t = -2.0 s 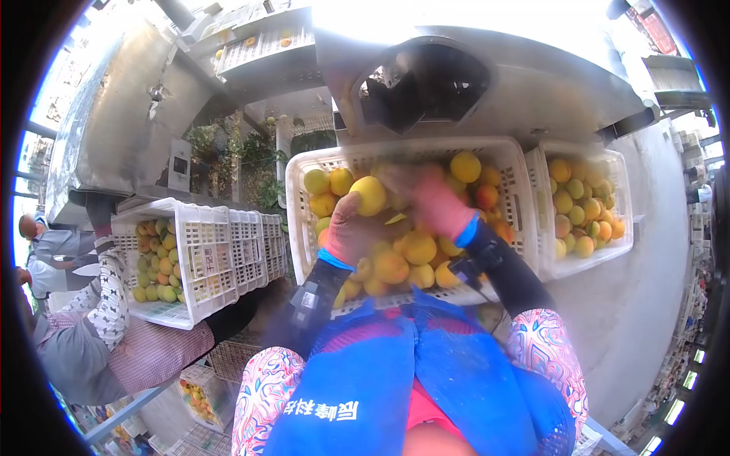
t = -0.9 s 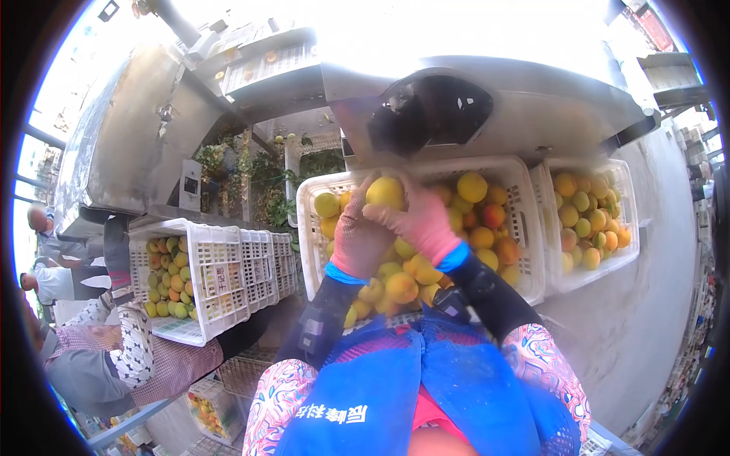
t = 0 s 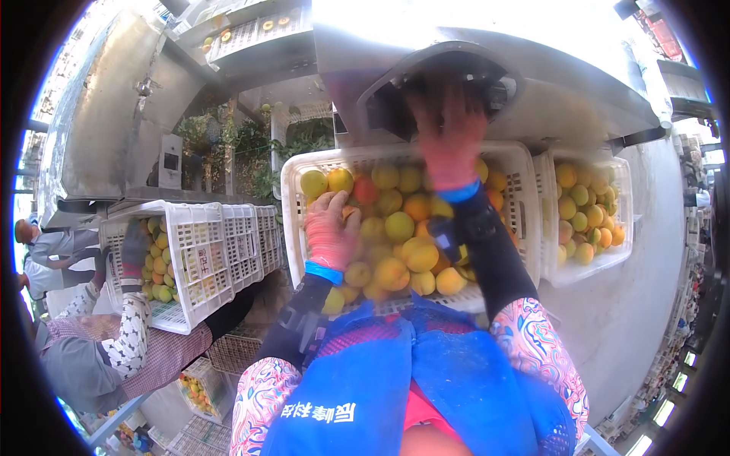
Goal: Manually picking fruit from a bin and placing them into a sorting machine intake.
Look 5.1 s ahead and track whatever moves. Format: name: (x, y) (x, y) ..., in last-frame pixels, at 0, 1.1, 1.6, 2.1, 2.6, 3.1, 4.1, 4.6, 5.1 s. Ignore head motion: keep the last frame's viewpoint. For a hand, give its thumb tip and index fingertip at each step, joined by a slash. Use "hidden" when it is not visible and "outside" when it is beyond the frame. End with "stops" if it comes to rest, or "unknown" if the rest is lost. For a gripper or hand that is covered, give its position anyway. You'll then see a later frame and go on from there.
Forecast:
yellow-green peach: hidden (395, 181) (411, 118) hidden hidden hidden hidden hidden hidden
yellow peach with red blush: hidden (358, 206) (352, 194) (381, 171) hidden hidden hidden hidden hidden
yellow-green peach: hidden hidden hidden hidden hidden (381, 207) (372, 172) (396, 161) hidden
left hand: (356, 215)/(346, 189) (322, 201)/(374, 186) (313, 197)/(352, 160) (389, 184)/(380, 142) (395, 246)/(409, 227) (382, 209)/(388, 196) (353, 178)/(359, 142) (360, 150)/(397, 142) (375, 197)/(376, 177)
right hand: (407, 108)/(426, 87) (385, 210)/(409, 156) (389, 121)/(414, 89) (369, 198)/(396, 139) (412, 89)/(418, 72) (447, 218)/(440, 186) (398, 105)/(422, 65) (379, 192)/(421, 132) (404, 95)/(430, 66)

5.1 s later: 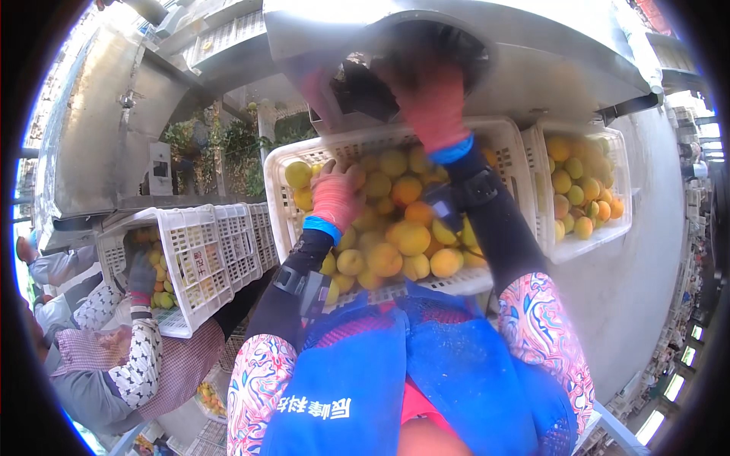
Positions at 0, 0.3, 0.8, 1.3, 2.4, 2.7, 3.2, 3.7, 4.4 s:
red-orange peach: hidden hidden (394, 183) (383, 138) hidden hidden hidden hidden hidden
yellow creased peach: hidden hidden (362, 202) (333, 167) hidden hidden hidden hidden hidden
large yellow-orange peach: (384, 260) (384, 260) (384, 260) (384, 260) (388, 263) (372, 229) (361, 199) (322, 173) (349, 158)
large yellow peach: (457, 147) (457, 147) (457, 147) (457, 147) (457, 147) (457, 147) (406, 173) (386, 128) hidden
left hand: (359, 187)/(358, 166) (356, 177)/(359, 156) (335, 189)/(377, 179) (290, 156)/(347, 135) (392, 274)/(394, 237) (373, 230)/(376, 214) (299, 192)/(376, 154) (279, 181)/(332, 143) (320, 152)/(354, 142)
right hand: (371, 80)/(396, 47) (395, 200)/(401, 191) (395, 203)/(401, 160) (368, 163)/(407, 102) (374, 89)/(385, 55) (449, 154)/(474, 140) (419, 152)/(413, 150) (373, 157)/(407, 97) (366, 99)/(393, 48)

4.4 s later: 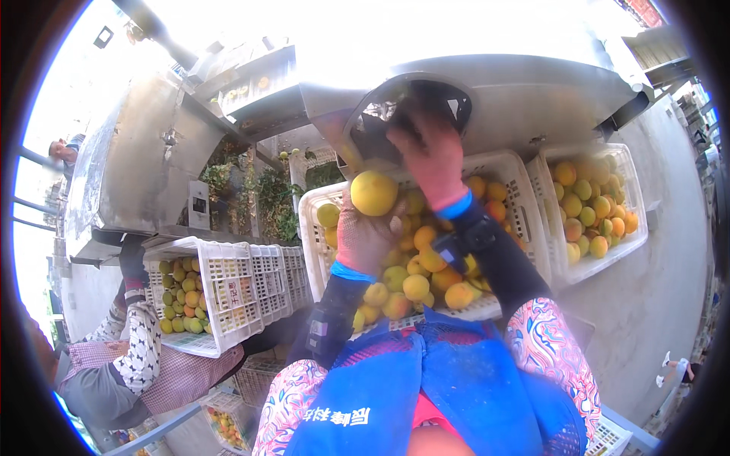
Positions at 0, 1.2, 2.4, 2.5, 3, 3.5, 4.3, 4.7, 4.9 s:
large orange peach: hidden (433, 252) (356, 195) (360, 196) (378, 186) hidden hidden hidden hidden
orange peach: hidden hidden hidden hidden hidden hidden (412, 211) (401, 179) (396, 113)
left hand: (351, 190)/(379, 182) (435, 266)/(433, 234) (320, 203)/(363, 178) (325, 202)/(364, 181) (338, 182)/(385, 172) (394, 235)/(390, 230) (405, 220)/(414, 203) (392, 222)/(375, 187) (379, 269)/(374, 237)
right hand: (387, 146)/(405, 102) (448, 231)/(440, 209) (381, 168)/(410, 134) (379, 150)/(406, 124) (369, 217)/(387, 159) (388, 140)/(410, 112) (405, 237)/(419, 192) (390, 197)/(418, 148) (383, 132)/(404, 104)

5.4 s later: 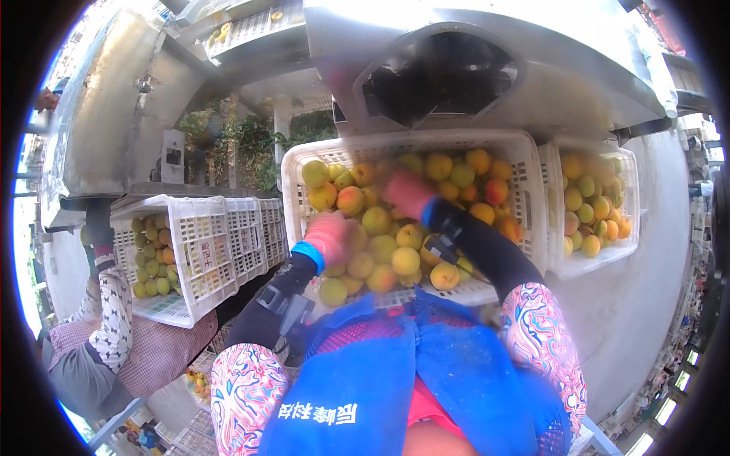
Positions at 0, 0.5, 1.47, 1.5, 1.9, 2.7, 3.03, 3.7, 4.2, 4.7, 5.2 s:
golden peach: hidden (359, 198) (398, 88) (405, 74) hidden hidden hidden hidden hidden hidden hidden
yellow-green peach: hidden hidden hidden hidden hidden (401, 162) (403, 106) hidden hidden hidden hidden
greenish-yellow peach: (315, 173) (315, 173) (315, 173) (315, 173) (316, 172) (375, 195) (369, 170) (401, 108) hidden hidden hidden
left hand: (350, 250)/(355, 224) (367, 172)/(380, 159) (345, 175)/(315, 163) (348, 174)/(310, 163) (337, 182)/(331, 169) (363, 169)/(378, 152) (349, 157)/(371, 142) (375, 222)/(365, 196) (353, 249)/(358, 232) (355, 248)/(366, 228) (345, 246)/(355, 227)
right hand: (394, 196)/(378, 179) (381, 197)/(409, 135) (393, 113)/(414, 74) (399, 98)/(418, 64) (412, 174)/(412, 155) (392, 190)/(415, 132) (388, 122)/(417, 81) (386, 118)/(408, 80) (374, 226)/(379, 202) (373, 230)/(373, 205) (434, 186)/(405, 178)

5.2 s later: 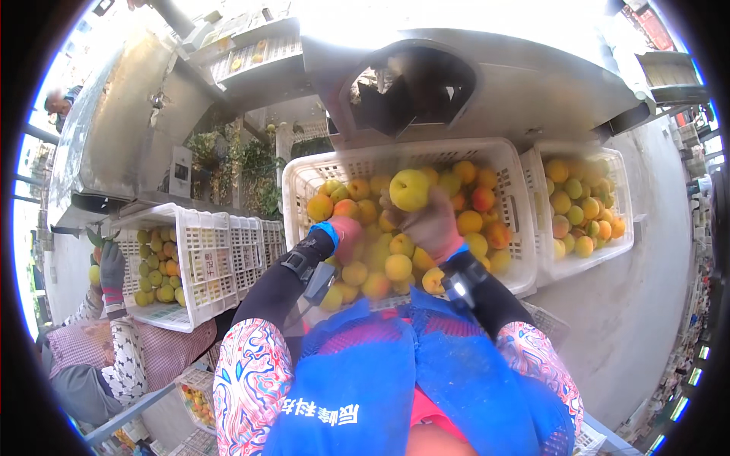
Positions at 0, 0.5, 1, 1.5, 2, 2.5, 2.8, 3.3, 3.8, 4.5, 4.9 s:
large yellow-green peach: (409, 189) (414, 209) (400, 152) hidden hidden hidden hidden hidden hidden hidden hidden
yellow peach: hidden (354, 216) (347, 178) (363, 169) (399, 139) hidden hidden hidden hidden hidden hidden
golden peach: hidden hidden hidden hidden hidden hidden hidden (375, 183) (405, 136) hidden hidden
yellow-green peach: hidden hidden hidden hidden hidden hidden (339, 187) (334, 190) (357, 169) (393, 140) hidden
left hand: (345, 256)/(355, 239) (328, 219)/(365, 188) (354, 181)/(345, 157) (325, 169)/(363, 153) (355, 187)/(367, 183) (362, 217)/(354, 191) (365, 207)/(352, 194) (299, 190)/(354, 165) (325, 171)/(373, 153) (367, 187)/(374, 182) (360, 260)/(360, 252)
right hand: (426, 189)/(400, 184) (432, 214)/(417, 180) (382, 177)/(418, 128) (383, 112)/(412, 90) (382, 163)/(415, 108) (374, 198)/(374, 181) (375, 223)/(379, 207) (369, 211)/(384, 158) (390, 158)/(423, 109) (378, 157)/(406, 113) (386, 176)/(374, 163)

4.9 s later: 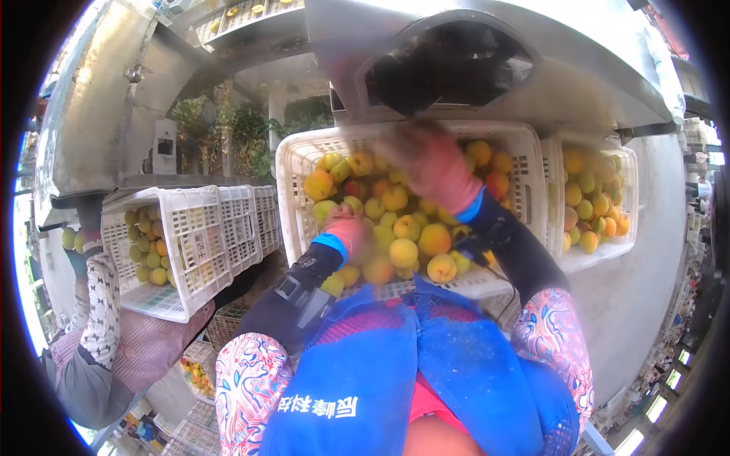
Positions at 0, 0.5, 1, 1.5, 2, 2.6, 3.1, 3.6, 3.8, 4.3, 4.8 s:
yellow peach: hidden (398, 186) (404, 171) hidden hidden hidden hidden hidden hidden hidden hidden
pale yellow-green peach: hidden hidden (361, 165) (375, 154) (402, 129) hidden hidden hidden hidden hidden hidden
yellow creased peach: hidden hidden hidden hidden hidden (389, 159) (376, 169) (405, 165) (419, 114) hidden hidden
yellow peach with red blush: hidden hidden hidden hidden hidden hidden (346, 185) (355, 182) (356, 175) (358, 151) (394, 151)
left hand: (359, 239)/(358, 229) (370, 249)/(366, 229) (321, 162)/(385, 141) (340, 138)/(383, 137) (350, 165)/(371, 170) (395, 208)/(374, 184) (331, 182)/(359, 169) (319, 195)/(371, 155) (320, 187)/(381, 145) (317, 141)/(372, 138) (360, 123)/(399, 126)
right hand: (396, 159)/(384, 143) (398, 200)/(392, 172) (391, 203)/(415, 139) (409, 78)/(437, 47) (391, 148)/(417, 99) (384, 171)/(394, 160) (371, 191)/(385, 155) (389, 192)/(416, 137) (412, 139)/(439, 88) (397, 119)/(416, 68) (378, 179)/(416, 115)

